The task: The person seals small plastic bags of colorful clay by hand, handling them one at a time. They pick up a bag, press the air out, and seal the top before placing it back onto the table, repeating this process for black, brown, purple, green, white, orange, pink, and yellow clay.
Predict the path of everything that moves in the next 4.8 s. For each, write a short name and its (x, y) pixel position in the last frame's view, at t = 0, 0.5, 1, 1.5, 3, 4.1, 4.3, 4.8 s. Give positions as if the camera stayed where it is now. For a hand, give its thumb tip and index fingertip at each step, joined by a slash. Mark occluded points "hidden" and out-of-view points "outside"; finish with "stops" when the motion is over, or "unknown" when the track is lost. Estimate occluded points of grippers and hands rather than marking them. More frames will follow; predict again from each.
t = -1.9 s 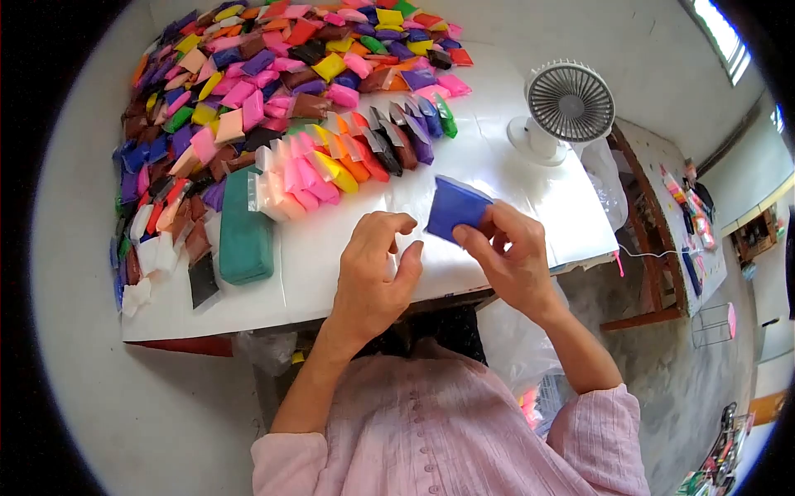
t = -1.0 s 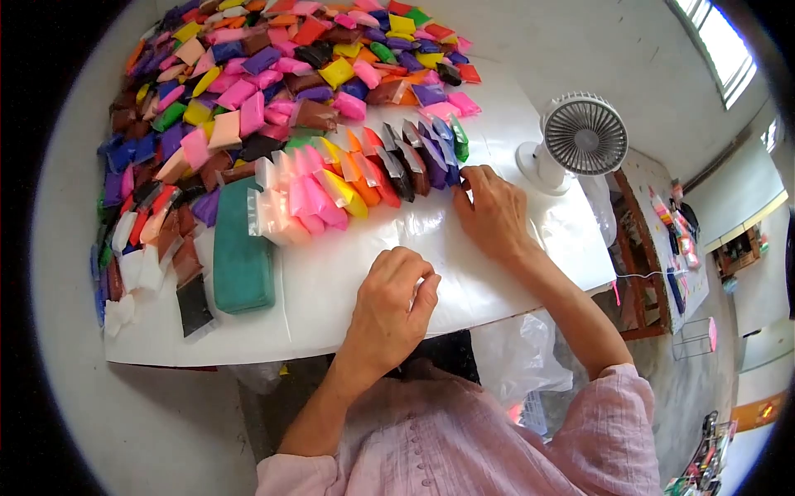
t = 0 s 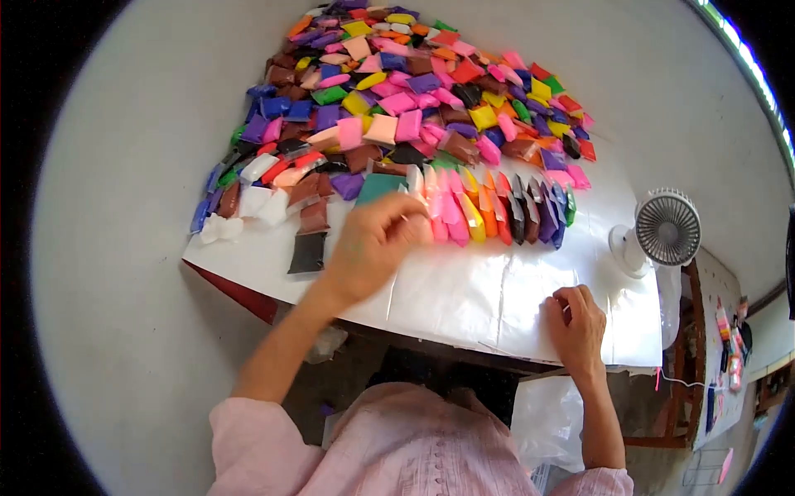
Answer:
green clay bag: (329, 94) (329, 94) (333, 81) (521, 279) (546, 310) (543, 332) (550, 327) (550, 320)
left hand: (420, 223)/(420, 220) (318, 92)/(304, 99) (314, 85)/(311, 91) (495, 257)/(492, 259) (545, 311)/(545, 309) (543, 310)/(526, 328) (552, 315)/(538, 329) (548, 311)/(535, 326)
right hand: (553, 301)/(559, 302) (553, 302)/(558, 302) (553, 301)/(560, 300) (546, 304)/(544, 289) (546, 324)/(547, 328) (556, 320)/(554, 341) (567, 316)/(561, 342) (562, 308)/(558, 337)

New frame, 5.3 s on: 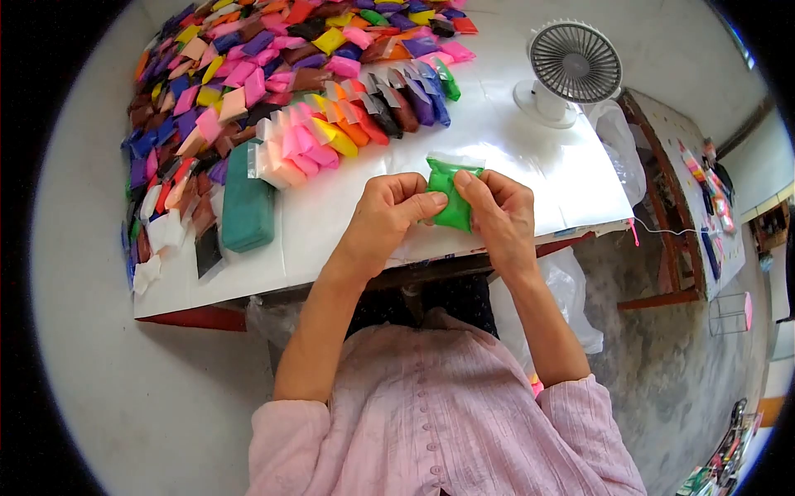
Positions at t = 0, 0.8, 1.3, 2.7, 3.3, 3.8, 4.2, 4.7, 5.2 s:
green clay bag: (452, 192) (457, 185) (470, 177) (472, 180) (464, 180) (447, 181) (440, 182) (439, 185) (458, 171)
left hand: (444, 197)/(436, 215) (433, 197)/(436, 200) (463, 184)/(456, 184) (448, 166)/(449, 188) (437, 190)/(436, 198) (423, 194)/(416, 194) (426, 200)/(417, 200) (427, 213)/(423, 218) (431, 201)/(428, 183)
right hand: (460, 173)/(468, 211) (460, 172)/(461, 197) (482, 178)/(478, 177) (482, 178)/(483, 185) (468, 169)/(465, 178) (459, 163)/(470, 181) (454, 205)/(476, 205) (465, 203)/(476, 213) (470, 175)/(463, 180)

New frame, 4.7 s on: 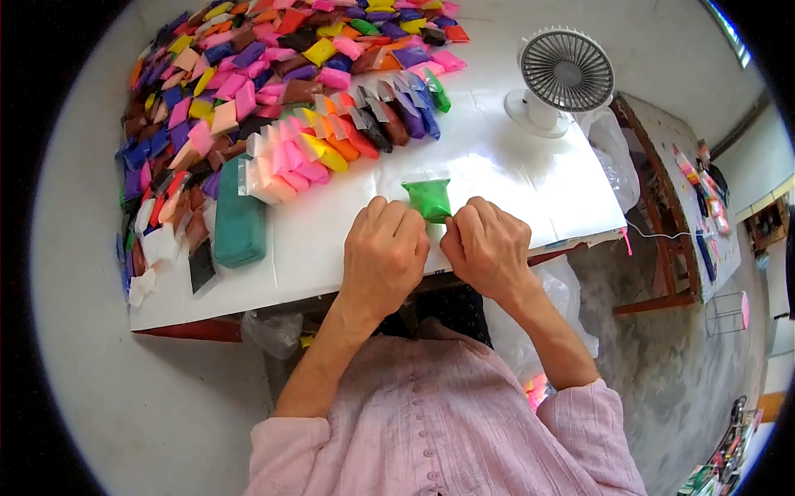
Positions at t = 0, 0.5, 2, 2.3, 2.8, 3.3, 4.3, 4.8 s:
green clay bag: (429, 200) (448, 186) (446, 116) stops
white clay bag: (144, 215) (144, 215) (144, 215) (144, 215) (146, 211) (149, 201) (400, 235) (405, 241)
left hand: (416, 230)/(412, 235) (419, 220)/(416, 203) (404, 210)/(397, 209) (353, 230)/(350, 218) (145, 227)/(135, 203) (133, 210)/(142, 197) (396, 246)/(394, 223) (388, 224)/(392, 225)
right hand: (454, 220)/(465, 230) (458, 194)/(451, 197) (456, 135)/(466, 117) (458, 178)/(470, 178) (453, 188)/(463, 187) (459, 177)/(465, 176) (405, 230)/(421, 231) (407, 246)/(417, 236)

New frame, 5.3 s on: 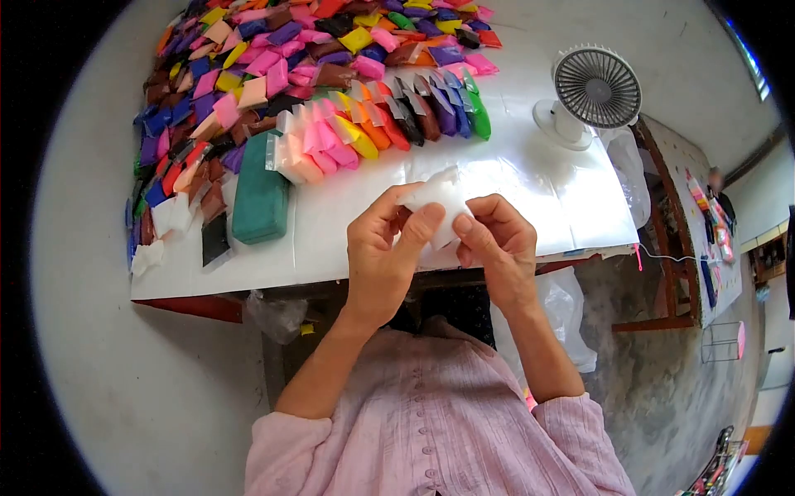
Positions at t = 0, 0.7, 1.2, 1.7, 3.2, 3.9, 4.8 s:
white clay bag: (437, 208) (448, 212) (450, 227) (454, 233) (426, 235) (401, 206) (279, 198)
left hand: (440, 209)/(438, 194) (449, 217)/(440, 212) (456, 232)/(452, 210) (434, 243)/(437, 190) (413, 234)/(405, 238) (372, 248)/(369, 232) (269, 224)/(259, 219)
right hand: (460, 215)/(456, 216) (458, 223)/(461, 211) (460, 237)/(465, 213) (481, 238)/(489, 229) (445, 239)/(464, 241) (397, 216)/(392, 224) (307, 227)/(310, 221)

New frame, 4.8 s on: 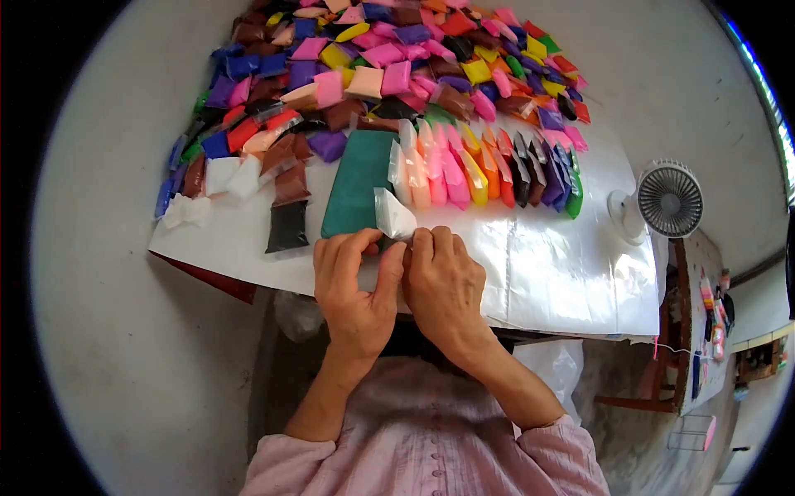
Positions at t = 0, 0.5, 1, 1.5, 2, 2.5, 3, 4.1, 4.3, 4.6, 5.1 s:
peach clay bag: (365, 83) (365, 83) (365, 83) (365, 83) (368, 78) (472, 185) (531, 294) (526, 315) (526, 318) (530, 321) (530, 327)
left hand: (388, 244)/(377, 235) (388, 224)/(378, 223) (363, 230)/(358, 229) (344, 93)/(332, 99) (369, 77)/(347, 83) (447, 184)/(440, 168) (518, 302)/(510, 272) (514, 320)/(510, 299) (511, 321)/(508, 301) (510, 327)/(509, 306) (513, 331)/(513, 311)
right hand: (414, 256)/(421, 252) (418, 247)/(424, 248) (406, 241)/(421, 238) (429, 263)/(447, 264) (428, 265)/(446, 263) (491, 242)/(470, 243) (542, 298)/(543, 292) (528, 330)/(528, 308) (532, 330)/(527, 304) (548, 323)/(523, 325) (534, 330)/(533, 317)

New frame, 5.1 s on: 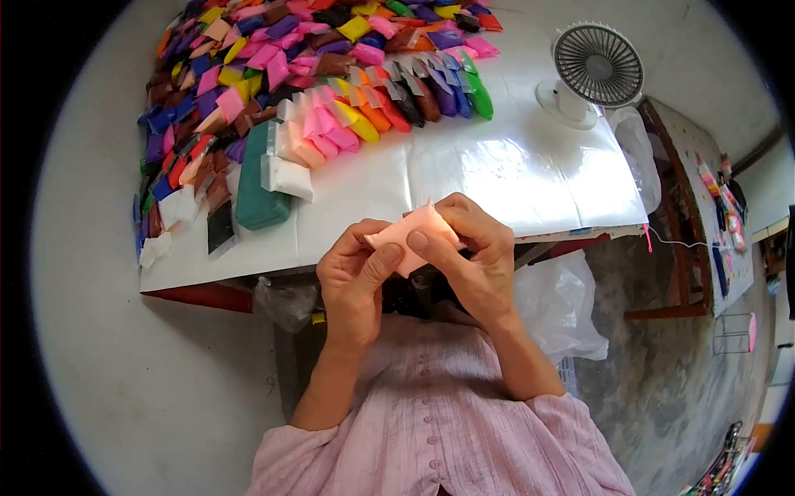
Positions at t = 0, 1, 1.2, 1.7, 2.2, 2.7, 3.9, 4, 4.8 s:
white clay bag: (288, 177) (288, 177) (288, 177) (288, 177) (288, 177) (288, 177) (288, 177) (288, 177) (274, 170)
peach clay bag: (414, 237) (417, 224) (430, 214) (429, 213) (418, 207) (414, 213) (394, 207) (383, 201) (295, 163)
left hand: (391, 246)/(390, 225) (384, 217)/(400, 224) (399, 218)/(397, 184) (403, 205)/(412, 193) (409, 202)/(411, 213) (390, 237)/(384, 237) (369, 240)/(364, 232) (363, 238)/(356, 227) (267, 192)/(259, 175)
right hand: (414, 238)/(417, 226) (439, 239)/(436, 195) (431, 228)/(444, 195) (448, 196)/(452, 194) (422, 196)/(428, 187) (424, 193)/(434, 174) (418, 207)/(417, 235) (399, 206)/(402, 230) (308, 191)/(323, 187)

